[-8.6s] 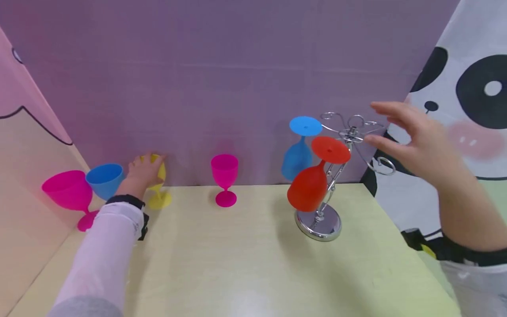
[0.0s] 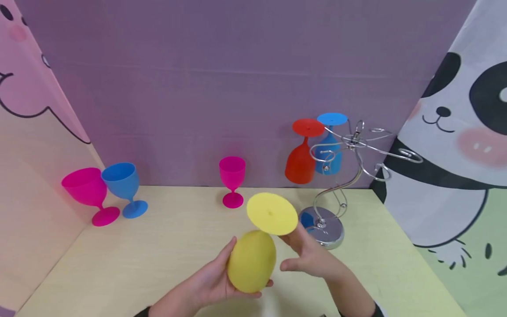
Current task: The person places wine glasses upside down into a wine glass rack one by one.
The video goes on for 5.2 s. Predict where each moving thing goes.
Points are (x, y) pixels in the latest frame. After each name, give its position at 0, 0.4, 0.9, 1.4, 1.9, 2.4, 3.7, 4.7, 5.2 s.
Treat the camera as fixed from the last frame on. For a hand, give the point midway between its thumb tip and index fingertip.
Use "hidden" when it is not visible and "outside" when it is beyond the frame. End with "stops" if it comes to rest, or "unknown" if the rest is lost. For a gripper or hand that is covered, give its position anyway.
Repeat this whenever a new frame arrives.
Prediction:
yellow plastic wine glass: (256, 250) (260, 253) (258, 248) (258, 245) (259, 246) (259, 246) (276, 226) (312, 188) (317, 185)
right hand: (276, 233) (268, 245) (265, 241) (262, 242) (263, 243) (262, 242) (280, 226) (313, 187) (320, 184)

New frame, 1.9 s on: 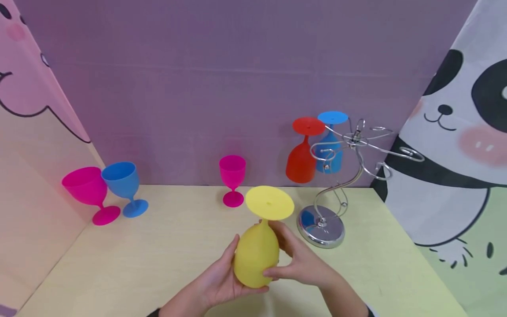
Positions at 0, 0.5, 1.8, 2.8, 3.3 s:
yellow plastic wine glass: (259, 245) (259, 245) (276, 225) (312, 187) (318, 185)
left hand: (252, 238) (252, 238) (224, 216) (146, 151) (139, 161)
right hand: (263, 242) (262, 241) (280, 225) (314, 186) (320, 183)

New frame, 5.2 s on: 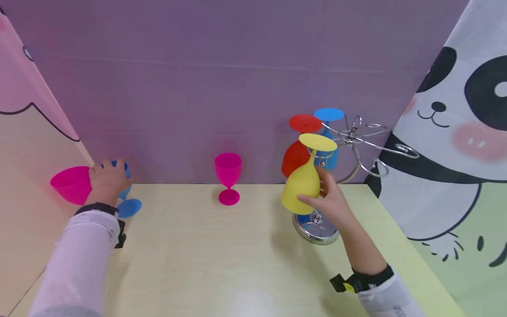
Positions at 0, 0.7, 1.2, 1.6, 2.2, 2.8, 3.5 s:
right hand: (308, 178) (307, 183) (312, 185) (315, 186) (315, 186) (329, 186) (353, 169)

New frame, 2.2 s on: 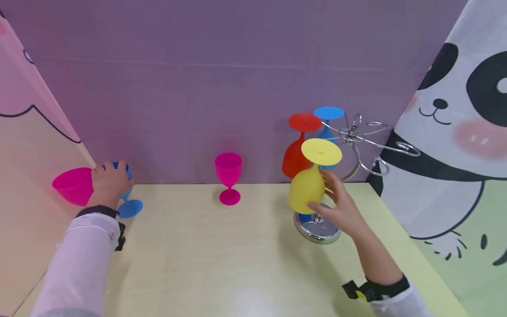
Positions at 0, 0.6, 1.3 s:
right hand: (316, 186) (329, 185) (352, 168)

